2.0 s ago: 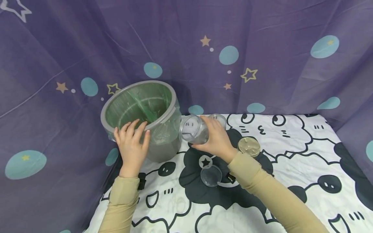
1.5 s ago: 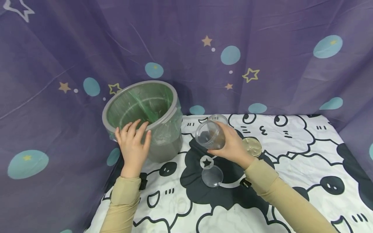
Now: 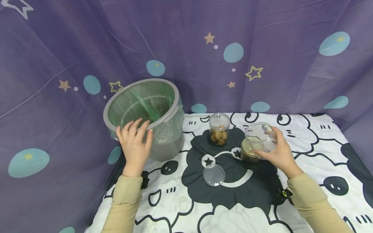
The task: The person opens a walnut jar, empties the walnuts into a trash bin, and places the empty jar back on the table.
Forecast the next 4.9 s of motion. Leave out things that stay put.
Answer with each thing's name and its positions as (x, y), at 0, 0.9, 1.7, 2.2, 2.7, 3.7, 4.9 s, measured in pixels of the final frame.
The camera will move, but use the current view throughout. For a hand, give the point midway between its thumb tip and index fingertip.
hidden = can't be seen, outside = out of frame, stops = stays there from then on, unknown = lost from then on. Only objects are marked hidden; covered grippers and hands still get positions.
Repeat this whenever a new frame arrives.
empty clear plastic jar: (261, 138) (283, 138) (284, 140) (284, 142) (286, 142) (298, 151) (299, 151)
right hand: (259, 139) (281, 136) (282, 139) (282, 141) (285, 142) (296, 151) (305, 151)

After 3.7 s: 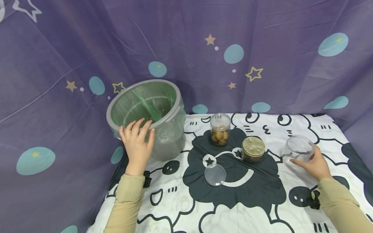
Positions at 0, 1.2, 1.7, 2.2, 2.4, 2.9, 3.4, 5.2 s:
right hand: (297, 151) (305, 150) (306, 147) (292, 142) (281, 143) (266, 146) (262, 149) (249, 151)

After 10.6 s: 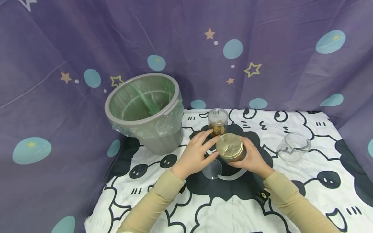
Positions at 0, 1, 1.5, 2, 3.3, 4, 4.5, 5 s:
jar with brown contents: (233, 150) (229, 153) (228, 156) (227, 155) (224, 153) (222, 153) (219, 157) (218, 157)
gold metal lid: (229, 146) (225, 150) (224, 153) (224, 151) (222, 148) (219, 150) (216, 154) (214, 154)
left hand: (215, 144) (229, 152) (228, 152) (227, 149) (224, 143) (222, 148) (218, 159) (219, 158)
right hand: (227, 151) (220, 154) (219, 157) (218, 154) (216, 152) (214, 153) (211, 156) (211, 156)

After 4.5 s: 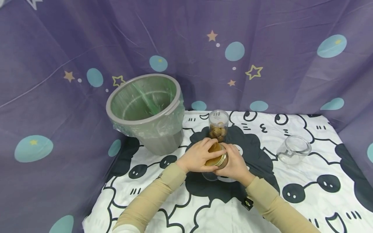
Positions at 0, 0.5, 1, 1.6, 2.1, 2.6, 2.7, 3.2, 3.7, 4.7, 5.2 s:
left hand: (218, 160) (219, 159) (218, 154) (222, 150) (216, 162) (216, 164) (216, 163) (217, 161) (218, 156) (216, 146) (221, 162)

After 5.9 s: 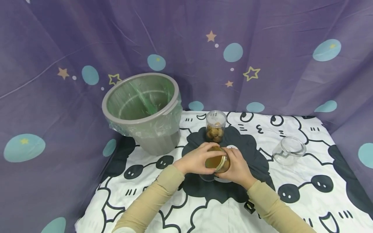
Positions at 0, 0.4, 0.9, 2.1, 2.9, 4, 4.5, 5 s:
left hand: (217, 162) (217, 157) (218, 153) (216, 164) (220, 158) (217, 164) (217, 162) (217, 160)

